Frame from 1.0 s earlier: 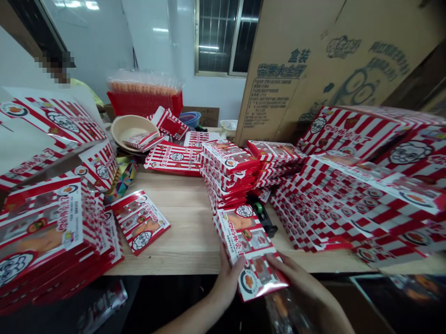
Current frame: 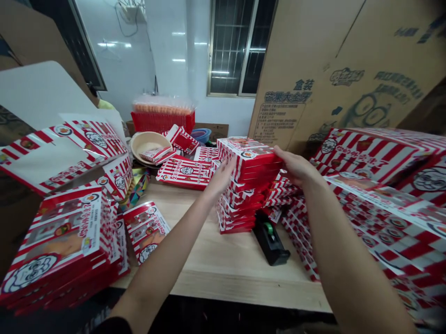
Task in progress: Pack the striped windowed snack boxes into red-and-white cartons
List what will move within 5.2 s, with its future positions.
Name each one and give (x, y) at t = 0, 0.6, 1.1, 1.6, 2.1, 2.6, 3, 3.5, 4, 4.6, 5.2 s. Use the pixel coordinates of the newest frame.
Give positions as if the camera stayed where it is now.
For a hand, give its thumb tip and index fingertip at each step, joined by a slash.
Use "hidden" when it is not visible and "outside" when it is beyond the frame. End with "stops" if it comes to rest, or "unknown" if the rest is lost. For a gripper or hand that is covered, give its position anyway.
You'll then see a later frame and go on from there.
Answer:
striped windowed snack box: (146, 231) (174, 238) (197, 266) (203, 254) (210, 254) (207, 259) (206, 260) (207, 263) (214, 262) (215, 262) (226, 261)
right hand: (271, 148)/(265, 155) (216, 239)/(216, 236) (199, 259)/(199, 246) (224, 246)/(228, 230) (237, 241)/(238, 226) (223, 248)/(224, 239) (221, 248)/(219, 247) (225, 253)/(221, 250) (242, 256)/(234, 246) (285, 259)/(285, 262) (242, 262)/(240, 278)

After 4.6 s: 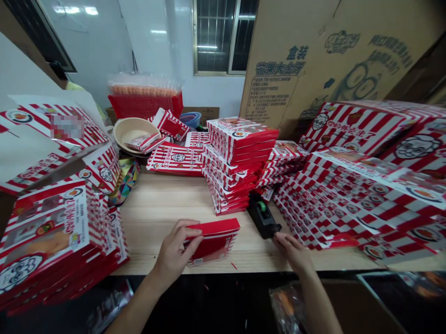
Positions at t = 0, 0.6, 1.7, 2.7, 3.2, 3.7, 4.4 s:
striped windowed snack box: (212, 240) (223, 239) (244, 86) (256, 125) stops
batch of open-ended striped snack boxes: (59, 243) (59, 243) (59, 243) (65, 240) (72, 241) (65, 253) (160, 246)
left hand: (196, 236)/(200, 234) (213, 244)/(215, 241) (223, 122)/(244, 100) (57, 225)/(51, 214) (36, 264)/(62, 242) outside/(10, 255) (132, 218)/(148, 219)
right hand: (277, 231)/(277, 233) (238, 238)/(236, 252) (224, 239)/(222, 243) (156, 258)/(156, 265) (125, 226)/(116, 242) (105, 244)/(104, 249) (178, 244)/(181, 236)

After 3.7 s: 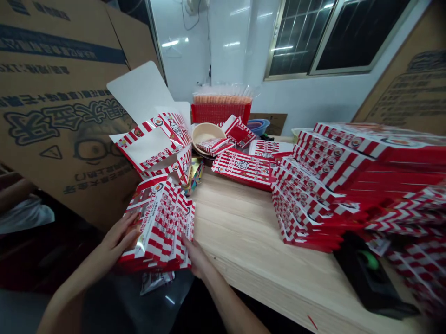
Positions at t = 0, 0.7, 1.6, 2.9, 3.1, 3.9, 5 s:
batch of open-ended striped snack boxes: (159, 225) (234, 255) (282, 212) (308, 206) stops
striped windowed snack box: hidden hidden (286, 242) (319, 266) (318, 268) (321, 271) (331, 272)
left hand: (134, 229)/(135, 214) (214, 217)/(220, 222) (252, 170)/(258, 175) (276, 241)/(275, 222) (273, 242)/(285, 255) (282, 250)/(296, 250) (292, 260)/(302, 261)
right hand: (184, 230)/(178, 232) (255, 264)/(249, 252) (301, 256)/(332, 244) (341, 264)/(347, 242) (343, 267)/(335, 273) (332, 269)/(330, 268) (407, 285)/(402, 290)

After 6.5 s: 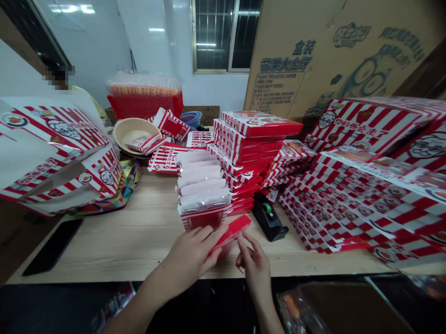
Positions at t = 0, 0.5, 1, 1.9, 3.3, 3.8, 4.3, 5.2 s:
striped windowed snack box: (227, 238) (118, 233) (122, 233) stops
striped windowed snack box: hidden (206, 215) (209, 223) (210, 240) (206, 240) (208, 241) (208, 240) (228, 242)
left hand: (219, 247)/(231, 227) (144, 244)/(143, 224) (189, 231)/(180, 218) (196, 233)/(208, 243) (191, 244)/(207, 232) (195, 244)/(205, 239) (196, 240)/(205, 237) (211, 246)/(220, 243)
right hand: (241, 238)/(241, 230) (229, 205)/(231, 191) (228, 226)/(231, 211) (225, 236)/(222, 230) (220, 234)/(216, 232) (231, 232)/(224, 226) (228, 242)/(225, 235) (286, 230)/(284, 232)

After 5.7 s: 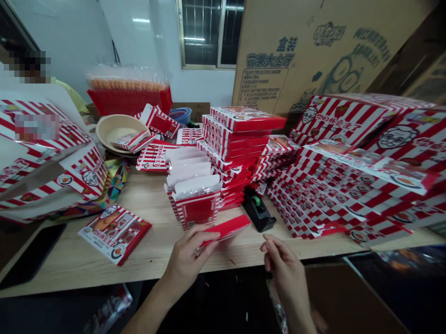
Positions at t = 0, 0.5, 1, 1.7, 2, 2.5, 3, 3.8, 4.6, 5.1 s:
striped windowed snack box: (223, 235) (226, 234) (182, 229) (121, 224) stops
striped windowed snack box: hidden hidden (199, 206) (205, 230) (208, 232) (209, 246) (212, 243) (216, 246) (219, 244) (217, 241)
left hand: (212, 243)/(218, 238) (219, 244)/(231, 233) unknown
right hand: (268, 241)/(264, 235) (233, 230)/(249, 214) (228, 205)/(229, 196) (224, 214)/(221, 203) (232, 216)/(232, 211) (230, 234)/(225, 232) (226, 234)/(222, 223) (248, 230)/(240, 226) (270, 225)/(271, 228) (242, 239)/(256, 217)

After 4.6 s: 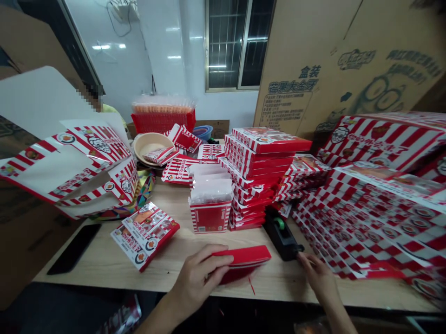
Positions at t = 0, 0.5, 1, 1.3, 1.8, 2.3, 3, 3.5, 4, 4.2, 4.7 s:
striped windowed snack box: (240, 263) (238, 259) (235, 260) (245, 267) (147, 224) (166, 212) stops
striped windowed snack box: hidden hidden hidden hidden (210, 214) (221, 232) (225, 249) stops
left hand: (222, 266)/(233, 258) (226, 260)/(233, 254) (228, 261)/(237, 242) (229, 273)/(239, 252) (150, 227)/(152, 212) (202, 227)/(194, 212) (210, 235)/(220, 241) (214, 238)/(221, 234) (210, 249)/(221, 246) (212, 246)/(220, 243) (214, 246)/(220, 244)
right hand: (296, 253)/(297, 257) (265, 262)/(280, 239) (253, 258)/(258, 245) (299, 239)/(298, 244) (260, 222)/(256, 215) (241, 228)/(247, 212) (245, 239)/(241, 243) (237, 238)/(235, 239) (242, 255)/(233, 249) (248, 246)/(238, 243) (247, 247)/(242, 247)

